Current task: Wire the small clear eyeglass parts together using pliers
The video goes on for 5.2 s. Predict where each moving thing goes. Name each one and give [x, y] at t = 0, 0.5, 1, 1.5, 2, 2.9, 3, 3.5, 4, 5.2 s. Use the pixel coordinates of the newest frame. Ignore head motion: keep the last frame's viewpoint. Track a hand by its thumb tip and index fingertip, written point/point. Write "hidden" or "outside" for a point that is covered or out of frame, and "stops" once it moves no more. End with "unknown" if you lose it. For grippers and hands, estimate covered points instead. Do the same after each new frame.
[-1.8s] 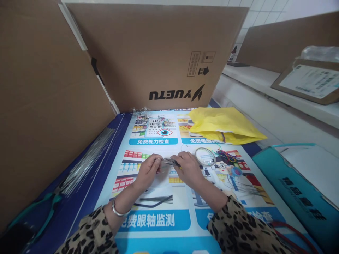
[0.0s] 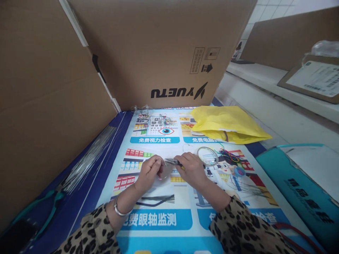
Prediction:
needle-nose pliers: [176, 162] [175, 163] [173, 162] [174, 161] [175, 160] [169, 156] [168, 155] [169, 156] [171, 156] [172, 159]
thin wire ring eyeglass part: [166, 169] [166, 167] [166, 167] [166, 167] [167, 166] [162, 160] [162, 159] [162, 159] [163, 160] [164, 163]
left hand: [161, 160]/[163, 166] [160, 159]/[163, 164] [160, 159]/[163, 163] [161, 159]/[164, 162] [163, 160]/[166, 164] [157, 154]/[162, 151] [157, 154]/[161, 151] [157, 157]/[161, 151] [158, 155]/[163, 155] [159, 157]/[162, 161]
right hand: [178, 164]/[175, 159] [177, 165]/[175, 161] [175, 165]/[174, 163] [177, 164]/[176, 162] [180, 161]/[179, 159] [173, 158]/[173, 155] [174, 157]/[173, 155] [176, 157]/[174, 157] [175, 159]/[175, 159] [177, 160]/[177, 160]

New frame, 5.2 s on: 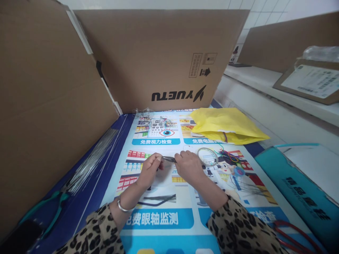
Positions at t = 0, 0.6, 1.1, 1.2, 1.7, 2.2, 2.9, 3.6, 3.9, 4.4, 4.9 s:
needle-nose pliers: [173, 159] [172, 161] [171, 162] [171, 162] [172, 161] [174, 161] [161, 201] [167, 189] [180, 162] [176, 161] [172, 159]
thin wire ring eyeglass part: [165, 163] [164, 164] [164, 165] [164, 165] [166, 165] [164, 165] [168, 166] [166, 166] [167, 166] [172, 168] [171, 167]
left hand: [160, 158]/[163, 162] [160, 157]/[162, 162] [160, 157]/[162, 163] [161, 157]/[162, 163] [162, 158]/[163, 165] [160, 158]/[162, 163] [166, 162]/[170, 161] [160, 157]/[163, 154] [164, 161]/[168, 159] [170, 170]/[172, 169] [166, 167]/[167, 168]
right hand: [178, 160]/[178, 160] [177, 163]/[177, 162] [174, 165]/[176, 164] [174, 166]/[176, 164] [174, 164]/[176, 164] [172, 164]/[176, 166] [169, 198]/[169, 200] [171, 192]/[171, 193] [177, 169]/[176, 171] [177, 171]/[175, 171] [174, 165]/[174, 167]

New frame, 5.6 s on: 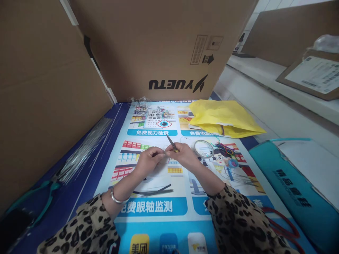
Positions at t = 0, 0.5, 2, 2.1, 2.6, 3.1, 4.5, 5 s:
needle-nose pliers: [173, 145] [174, 145] [171, 149] [172, 147] [172, 147] [173, 147] [170, 152] [169, 153]
left hand: [164, 154]/[163, 155] [163, 154]/[162, 156] [160, 155]/[163, 158] [160, 154]/[163, 156] [160, 154]/[164, 156] [162, 153]/[162, 156] [153, 148]/[151, 151] [154, 150]/[152, 152]
right hand: [168, 153]/[167, 153] [167, 152]/[168, 152] [168, 153]/[167, 155] [169, 153]/[167, 154] [168, 155]/[167, 154] [166, 154]/[167, 153] [176, 149]/[171, 147] [175, 151]/[170, 148]

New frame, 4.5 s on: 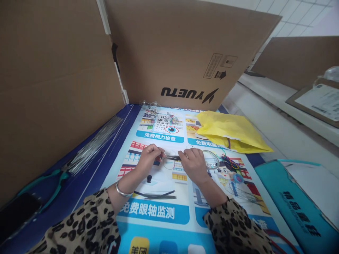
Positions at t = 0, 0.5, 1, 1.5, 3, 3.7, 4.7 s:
left hand: [161, 152]/[159, 155] [162, 153]/[160, 156] [162, 154]/[160, 156] [163, 154]/[160, 156] [166, 157]/[166, 160] stops
right hand: [183, 156]/[178, 153] [182, 157]/[177, 154] [181, 158]/[177, 155] [181, 157]/[177, 155] [182, 162]/[180, 162] [182, 158]/[178, 155] [178, 160]/[174, 156]

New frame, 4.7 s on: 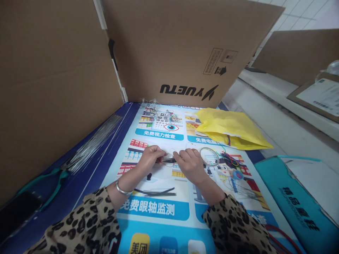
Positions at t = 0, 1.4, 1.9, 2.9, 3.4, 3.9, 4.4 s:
needle-nose pliers: [173, 160] [173, 161] [176, 164] [182, 153] [182, 150] stops
left hand: [165, 152]/[164, 156] [165, 153]/[165, 157] [167, 160]/[171, 162] [167, 152]/[169, 148] [170, 154]/[171, 154] [166, 151]/[168, 153] [160, 147]/[160, 142]
right hand: [178, 157]/[174, 154] [179, 159]/[178, 162] [178, 164]/[178, 165] [182, 155]/[183, 156] [181, 152]/[183, 154] stops

